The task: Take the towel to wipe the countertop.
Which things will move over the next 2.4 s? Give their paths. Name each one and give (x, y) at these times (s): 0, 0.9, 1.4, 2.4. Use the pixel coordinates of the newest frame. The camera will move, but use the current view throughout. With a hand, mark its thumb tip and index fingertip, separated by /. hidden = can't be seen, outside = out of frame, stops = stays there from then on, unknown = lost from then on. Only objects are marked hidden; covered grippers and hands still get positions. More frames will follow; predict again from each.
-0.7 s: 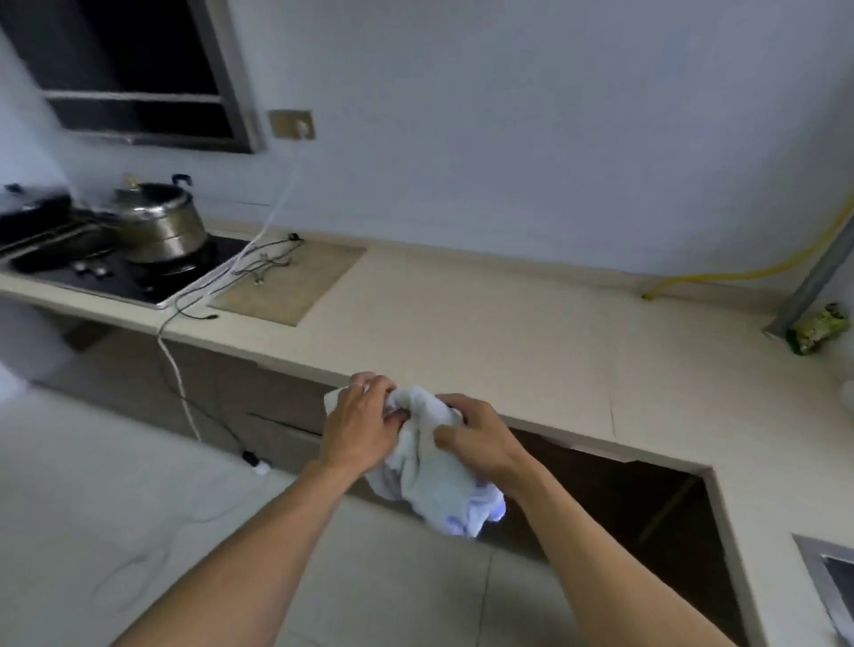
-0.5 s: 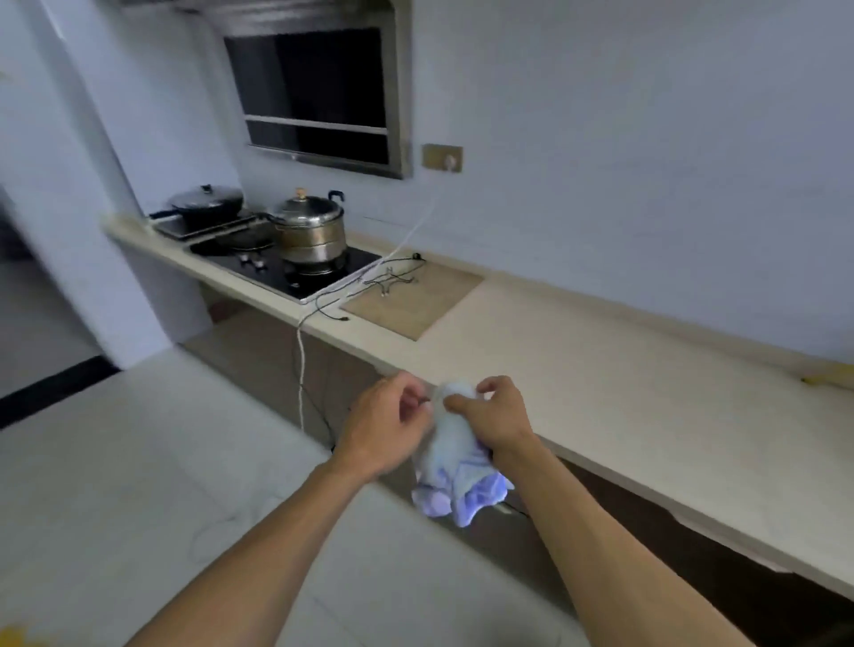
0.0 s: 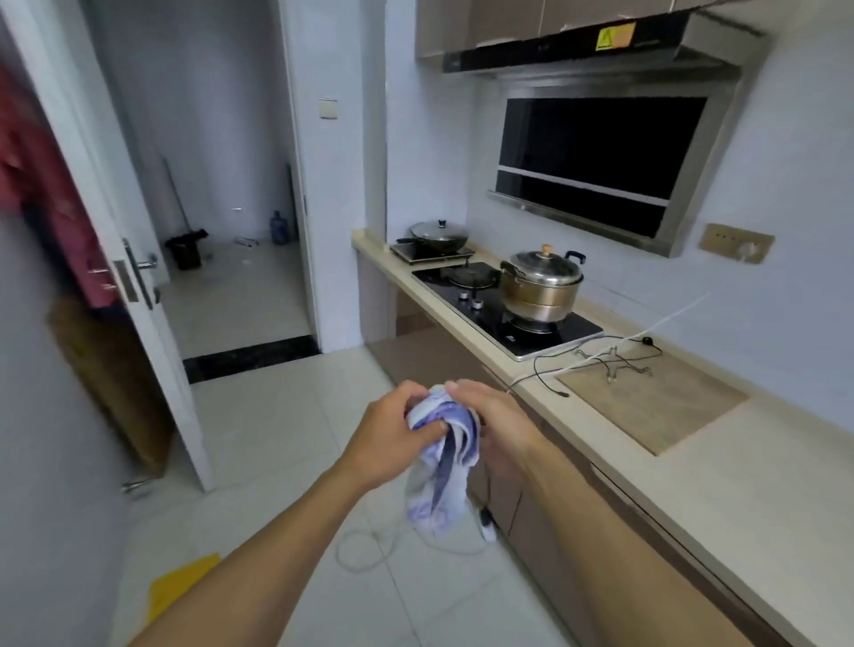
white towel with purple pattern: (440, 458) (161, 269) outside outside
left hand: (440, 426)/(435, 409) (107, 232)/(119, 237) outside outside
right hand: (441, 388)/(438, 400) (136, 193)/(138, 184) outside outside

